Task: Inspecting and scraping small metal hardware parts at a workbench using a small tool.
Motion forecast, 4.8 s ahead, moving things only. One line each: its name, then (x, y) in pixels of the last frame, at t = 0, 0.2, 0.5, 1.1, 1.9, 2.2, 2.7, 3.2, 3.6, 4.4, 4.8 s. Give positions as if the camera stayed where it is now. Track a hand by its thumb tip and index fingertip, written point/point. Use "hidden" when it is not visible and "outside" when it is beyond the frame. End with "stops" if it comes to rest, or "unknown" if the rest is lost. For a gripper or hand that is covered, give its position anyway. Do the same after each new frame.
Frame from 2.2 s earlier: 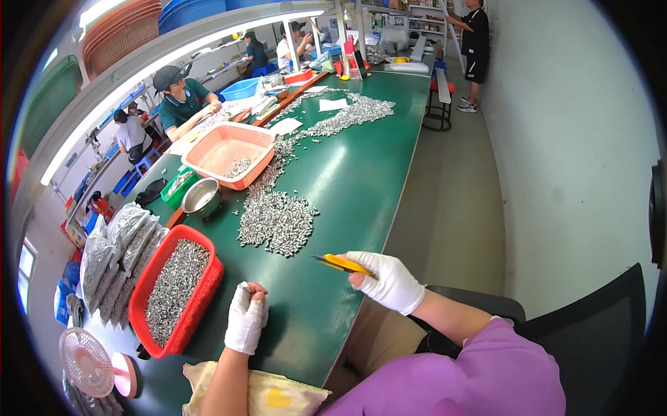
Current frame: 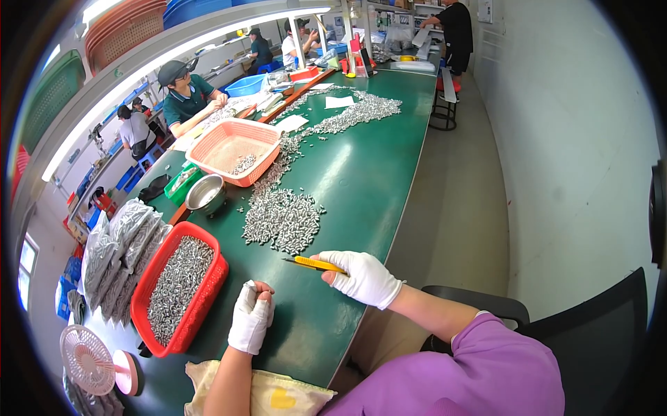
yellow utility knife: hidden (316, 264) (319, 262) (322, 258) (322, 259) (321, 260) (315, 266) (288, 301) (289, 292) (342, 256) (361, 273)

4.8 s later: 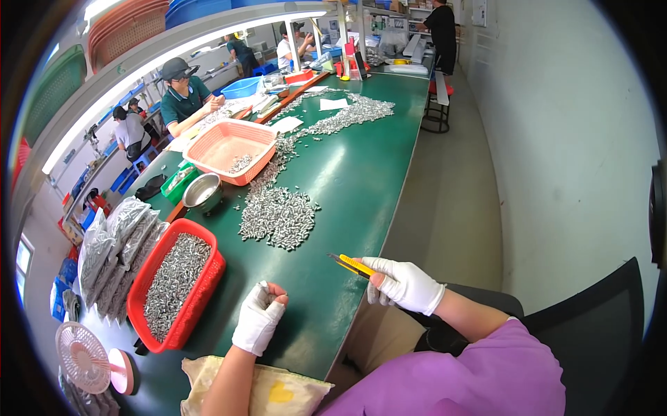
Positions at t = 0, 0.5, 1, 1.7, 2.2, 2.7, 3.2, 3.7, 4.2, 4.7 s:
yellow utility knife: (355, 266) (359, 274) (358, 286) (339, 311) (330, 313) (327, 312) (325, 311) (324, 311) (340, 195) (328, 194)
small silver metal part: hidden hidden hidden (309, 309) (309, 309) (308, 310) (309, 311) (309, 311) (270, 285) hidden
left hand: (286, 299)/(282, 296) (287, 299)/(282, 296) (300, 314)/(298, 311) (302, 315)/(301, 308) (304, 315)/(299, 311) (305, 317)/(299, 314) (299, 318)/(298, 316) (303, 318)/(299, 314) (267, 283)/(267, 289) (235, 272)/(241, 278)
right hand: (369, 274)/(357, 261) (372, 283)/(359, 265) (372, 297)/(355, 273) (370, 325)/(345, 303) (363, 331)/(338, 305) (361, 329)/(335, 305) (360, 328)/(334, 310) (358, 327)/(332, 311) (363, 213)/(343, 192) (256, 269)/(249, 260)

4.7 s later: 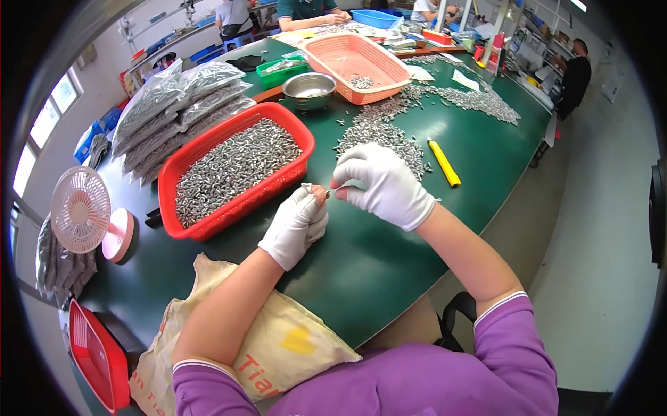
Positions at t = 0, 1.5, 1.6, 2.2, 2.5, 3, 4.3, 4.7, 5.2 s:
left hand: (322, 188)/(322, 198) (317, 186)/(324, 192) (316, 186)/(323, 191) (311, 186)/(316, 187) (326, 194)/(324, 192) (322, 190)/(324, 194) (316, 192)/(310, 201) (318, 196)/(313, 202) (306, 184)/(309, 198)
right hand: (345, 197)/(344, 183) (358, 169)/(359, 164) (357, 170)/(357, 165) (341, 205)/(334, 197) (333, 193)/(328, 186) (351, 165)/(344, 155) (330, 195)/(329, 186) (326, 198)/(331, 188) (373, 123)/(376, 130)

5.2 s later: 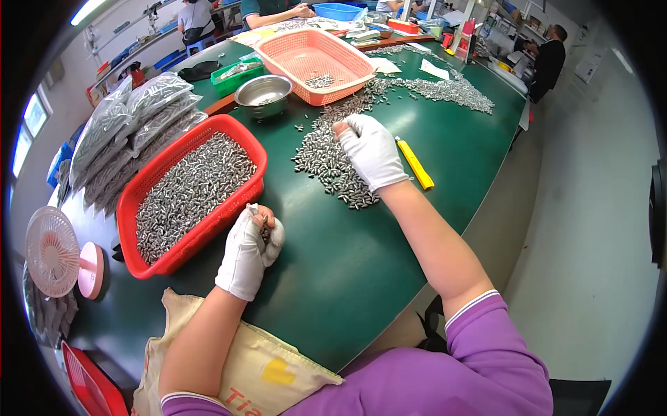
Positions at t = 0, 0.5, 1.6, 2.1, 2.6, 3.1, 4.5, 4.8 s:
yellow utility knife: (415, 163) (415, 163) (415, 163) (415, 163) (415, 163) (415, 163) (421, 145) (469, 174)
left hand: (262, 207)/(267, 220) (270, 212)/(270, 209) (282, 211)/(281, 218) (271, 206)/(280, 215) (276, 207)/(282, 212) (277, 209)/(283, 212) (181, 180)/(177, 175) (198, 184)/(197, 182)
right hand: (332, 128)/(337, 135) (312, 175)/(314, 169) (289, 209)/(273, 195) (290, 209)/(285, 200) (297, 204)/(291, 193) (299, 193)/(293, 184) (426, 162)/(430, 159) (472, 197)/(460, 185)

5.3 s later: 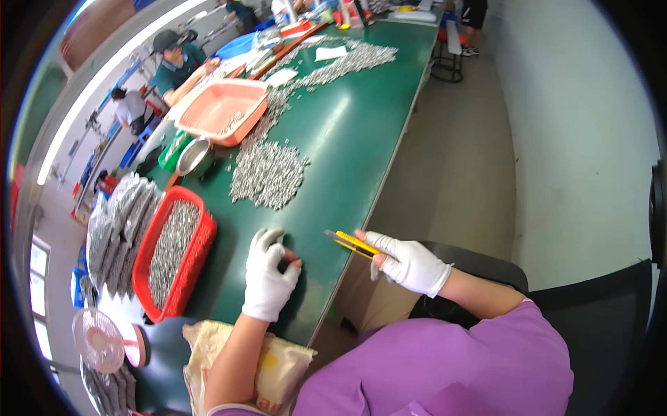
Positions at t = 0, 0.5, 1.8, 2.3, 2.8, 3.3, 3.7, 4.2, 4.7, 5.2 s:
yellow utility knife: (354, 243) (319, 266) (317, 267) (340, 237) (315, 263) (313, 264) (312, 263) (338, 136) (322, 140) (322, 140)
left hand: (295, 264)/(289, 259) (293, 265)/(289, 260) (294, 268)/(289, 265) (293, 267)/(287, 263) (292, 266)/(287, 262) (293, 266)/(289, 261) (292, 267)/(288, 262) (275, 247)/(270, 245) (243, 234)/(241, 230) (238, 233)/(241, 229)
right hand: (376, 257)/(358, 234) (356, 284)/(328, 262) (350, 285)/(323, 266) (375, 259)/(348, 236) (353, 282)/(328, 262) (348, 279)/(324, 259) (347, 276)/(323, 259) (365, 159)/(346, 139) (256, 180)/(258, 178) (252, 183)/(248, 181)

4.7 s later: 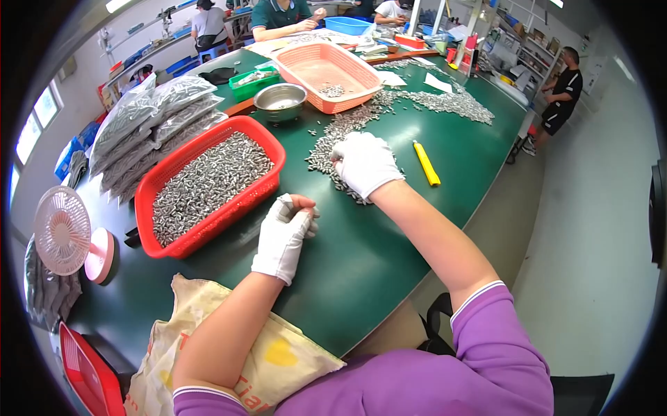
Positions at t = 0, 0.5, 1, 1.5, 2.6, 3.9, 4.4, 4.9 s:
left hand: (310, 209)/(310, 203) (307, 206)/(310, 203) (302, 202)/(305, 195) (298, 195)/(300, 196) (294, 192)/(298, 199) unknown
right hand: (342, 161)/(344, 160) (334, 161)/(329, 157) (322, 180)/(322, 174) (303, 194)/(300, 189) (308, 193)/(304, 184) (307, 196)/(304, 184) (308, 191)/(308, 179) (308, 176)/(309, 168)

